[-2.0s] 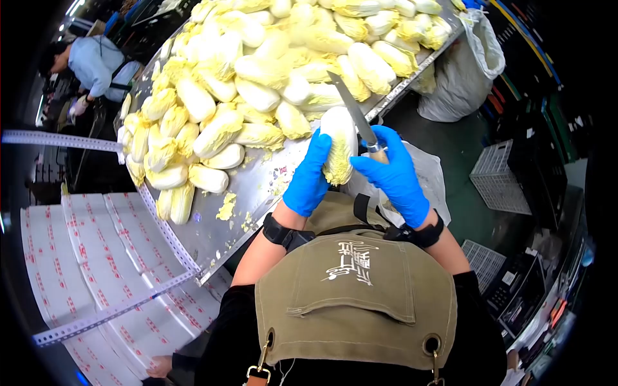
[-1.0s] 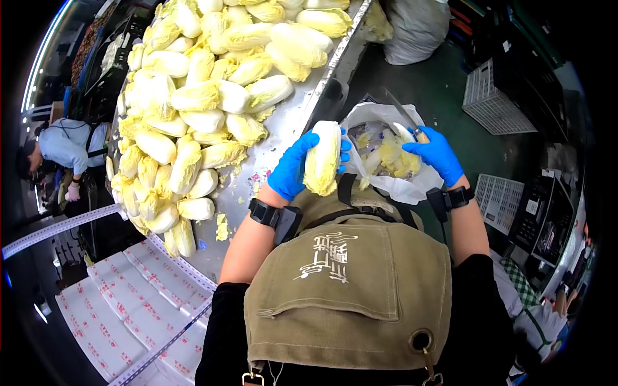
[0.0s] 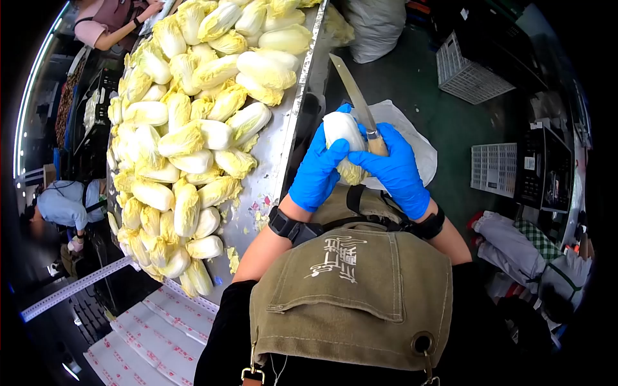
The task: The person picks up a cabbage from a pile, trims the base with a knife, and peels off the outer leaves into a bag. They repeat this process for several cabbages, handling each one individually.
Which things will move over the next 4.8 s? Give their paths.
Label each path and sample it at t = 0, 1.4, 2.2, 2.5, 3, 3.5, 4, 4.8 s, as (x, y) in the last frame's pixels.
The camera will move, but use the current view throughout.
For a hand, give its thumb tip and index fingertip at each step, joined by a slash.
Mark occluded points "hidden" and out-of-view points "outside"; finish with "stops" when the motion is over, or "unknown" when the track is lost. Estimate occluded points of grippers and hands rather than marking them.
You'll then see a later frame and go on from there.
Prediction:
knife with wooden handle: (359, 104) (391, 157) (420, 159) (417, 157) (415, 154) (419, 156) (413, 155) (413, 155)
small napa cabbage: (345, 145) (371, 148) (366, 164) (377, 170) (377, 169) (377, 171) (380, 173) (373, 171)
left hand: (343, 141)/(346, 113) (386, 168)/(385, 136) (379, 173)/(384, 145) (389, 166)/(389, 149) (388, 164)/(389, 147) (387, 165)/(387, 148) (390, 164)/(391, 150) (378, 152)/(384, 146)
right hand: (350, 158)/(360, 132) (416, 180)/(419, 165) (427, 185)/(429, 176) (422, 185)/(425, 176) (420, 184)/(423, 175) (422, 188)/(426, 176) (417, 186)/(421, 175) (418, 186)/(420, 178)

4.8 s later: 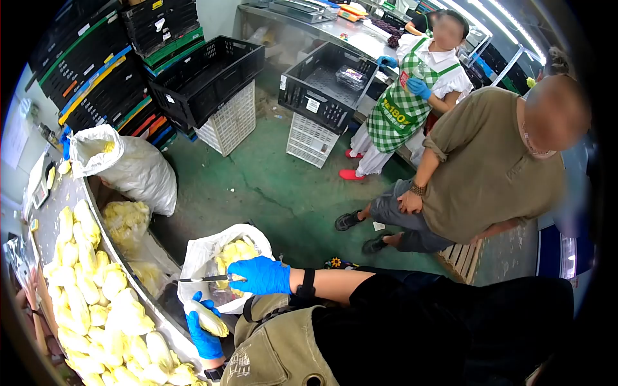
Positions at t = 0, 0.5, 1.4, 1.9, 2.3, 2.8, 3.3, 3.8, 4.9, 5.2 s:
knife with wooden handle: (210, 279) (208, 281) (210, 283) (213, 283) (222, 283) (222, 273) (210, 278) (217, 289) (207, 275) (204, 278)
left hand: (190, 311)/(197, 296) (185, 313)/(194, 297) (186, 316)/(196, 298) (189, 317)/(198, 298) (188, 319)/(196, 300) (196, 320)/(193, 303) (186, 327)/(196, 307) (182, 331)/(193, 310) (181, 314)/(185, 296) (182, 320)/(184, 301)
right hand: (236, 287)/(233, 278) (233, 289)/(232, 280) (236, 290)/(233, 281) (240, 291)/(235, 280) (238, 288)/(237, 278) (234, 285)/(237, 274) (229, 290)/(231, 281) (224, 295)/(222, 284) (228, 284)/(229, 275) (227, 286)/(229, 277)

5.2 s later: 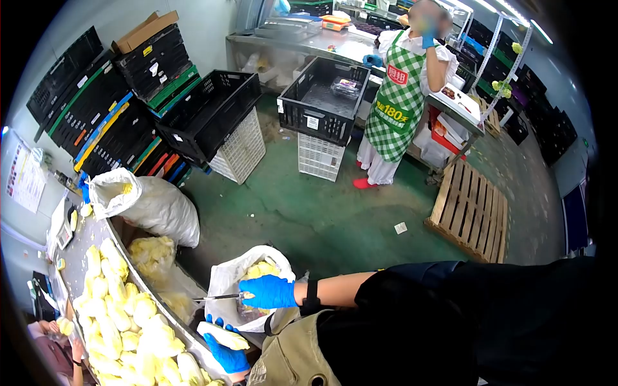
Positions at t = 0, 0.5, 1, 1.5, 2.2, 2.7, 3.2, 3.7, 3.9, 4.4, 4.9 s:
knife with wooden handle: (224, 296) (214, 282) (197, 300) (204, 289) (221, 265) (234, 250) (229, 262) (210, 273) (202, 281) (149, 311) (150, 305)
small napa cabbage: (223, 336) (210, 335) (211, 333) (215, 326) (231, 306) (219, 312) (105, 338) hidden hidden hidden hidden
large napa cabbage: (103, 364) (103, 364) (103, 364) (103, 364) (103, 364) (103, 364) (103, 364) (103, 364) (104, 364) (103, 354) (169, 338)
left hand: (205, 335)/(207, 319) (203, 337)/(198, 314) (191, 336)/(196, 314) (216, 331)/(197, 314) (221, 306)/(217, 293) (194, 316)/(205, 290) (98, 334)/(98, 328) (105, 344)/(100, 353) (97, 335)/(92, 350) (102, 370)/(97, 364) (162, 359)/(149, 322)
right hand: (246, 302)/(247, 294) (233, 300)/(235, 293) (223, 333)/(215, 315) (225, 318)/(221, 312) (238, 294)/(235, 288) (250, 268)/(258, 270) (241, 277)/(246, 275) (221, 289)/(226, 287) (213, 297)/(218, 294) (153, 325)/(155, 322) (165, 330)/(154, 315)

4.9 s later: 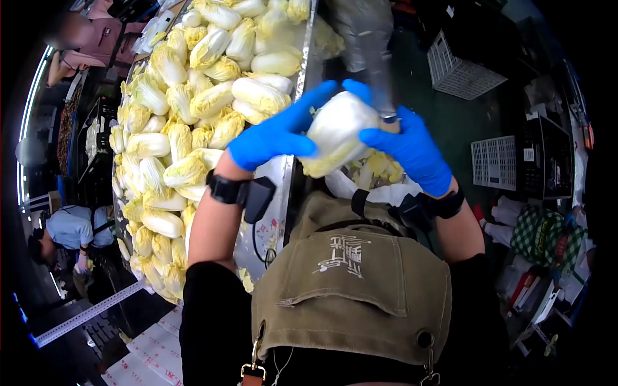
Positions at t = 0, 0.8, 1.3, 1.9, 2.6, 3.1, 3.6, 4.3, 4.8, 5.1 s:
knife with wooden handle: (382, 87) (415, 195) (422, 194) (496, 176) (479, 204) (474, 204) (472, 203) (462, 178) (431, 170) (406, 177)
large napa cabbage: (338, 132) (404, 198) (394, 194) (438, 169) (400, 192) (394, 192) (395, 191) (390, 162) (376, 186) (362, 191)
left hand: (319, 150)/(335, 90) (411, 216)/(420, 185) (403, 210)/(405, 180) (444, 152)/(443, 160) (404, 177)/(412, 186) (397, 174)/(405, 182) (399, 173)/(407, 181) (393, 142)/(400, 146) (376, 168)/(389, 173) (361, 174)/(373, 167)
right hand: (364, 128)/(357, 96) (438, 208)/(444, 207) (440, 211)/(438, 207) (486, 183)/(477, 191) (466, 224)/(459, 229) (462, 225)/(455, 230) (460, 224)/(454, 229) (453, 200)/(448, 204) (428, 197)/(426, 194) (405, 190)/(405, 185)

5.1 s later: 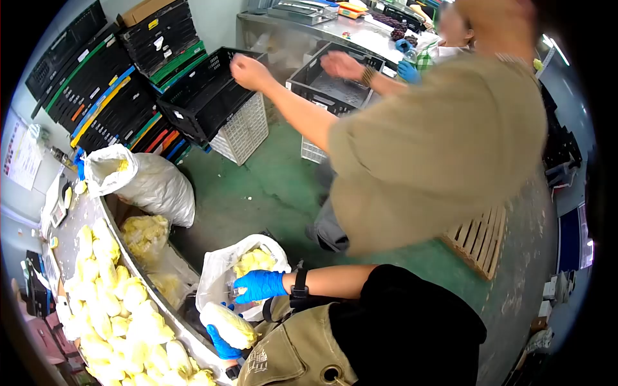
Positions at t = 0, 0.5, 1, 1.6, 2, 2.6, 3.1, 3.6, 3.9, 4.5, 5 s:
knife with wooden handle: (232, 292) (225, 295) (237, 284) (229, 309) (238, 317) (206, 289) (217, 281) (203, 267) (223, 255) (205, 270) (224, 263)
large napa cabbage: (229, 325) (220, 331) (221, 320) (221, 323) (231, 329) (213, 325) (215, 327) (209, 314) (206, 309) (213, 305) (221, 302)
left hand: (206, 326)/(218, 307) (198, 332)/(212, 314) (200, 319)/(217, 302) (227, 323)/(215, 305) (241, 332)/(225, 312) (217, 333)/(209, 306) (194, 325)/(208, 311) (190, 314)/(206, 297) (188, 309)/(200, 297) (191, 307)/(204, 291) (203, 299)/(217, 285)
right hand: (238, 301)/(241, 294) (231, 307)/(234, 301) (237, 296)/(240, 288) (245, 300)/(243, 294) (251, 306)/(250, 302) (215, 308)/(213, 302) (218, 295)/(214, 286) (209, 292)/(208, 285) (224, 280)/(225, 270) (219, 292)/(214, 283) (234, 285)/(232, 279)

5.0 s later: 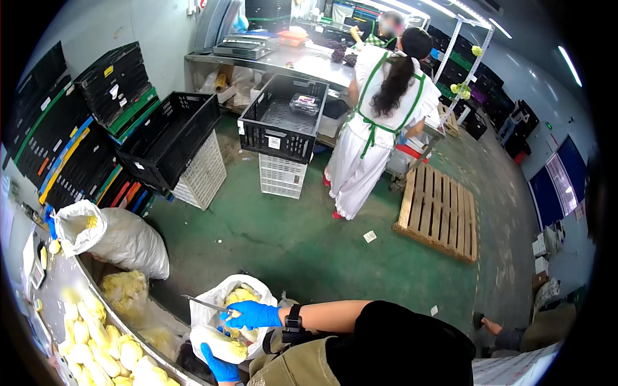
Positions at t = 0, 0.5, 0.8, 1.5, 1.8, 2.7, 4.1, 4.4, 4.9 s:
knife with wooden handle: (212, 306) (214, 282) (208, 295) (199, 304) (198, 307) (187, 322) (196, 323) (189, 328) (193, 344)
large napa cabbage: (218, 345) (225, 313) (217, 325) (219, 359) (220, 363) (205, 350) (222, 368) (217, 360) (223, 362)
left hand: (200, 345)/(209, 329) (226, 320)/(213, 308) (217, 327)/(201, 316) (219, 356)/(204, 347) (216, 355)/(207, 348) (199, 356)/(184, 346) (217, 364)/(203, 349) (214, 361)/(194, 349) (219, 359)/(210, 342)
right hand: (227, 325)/(223, 320) (229, 306)/(222, 296) (227, 322)/(216, 307) (220, 322)/(209, 318) (215, 322)/(207, 321) (202, 345)/(196, 337) (222, 338)/(216, 333) (215, 341)/(201, 330) (215, 350)/(197, 339)

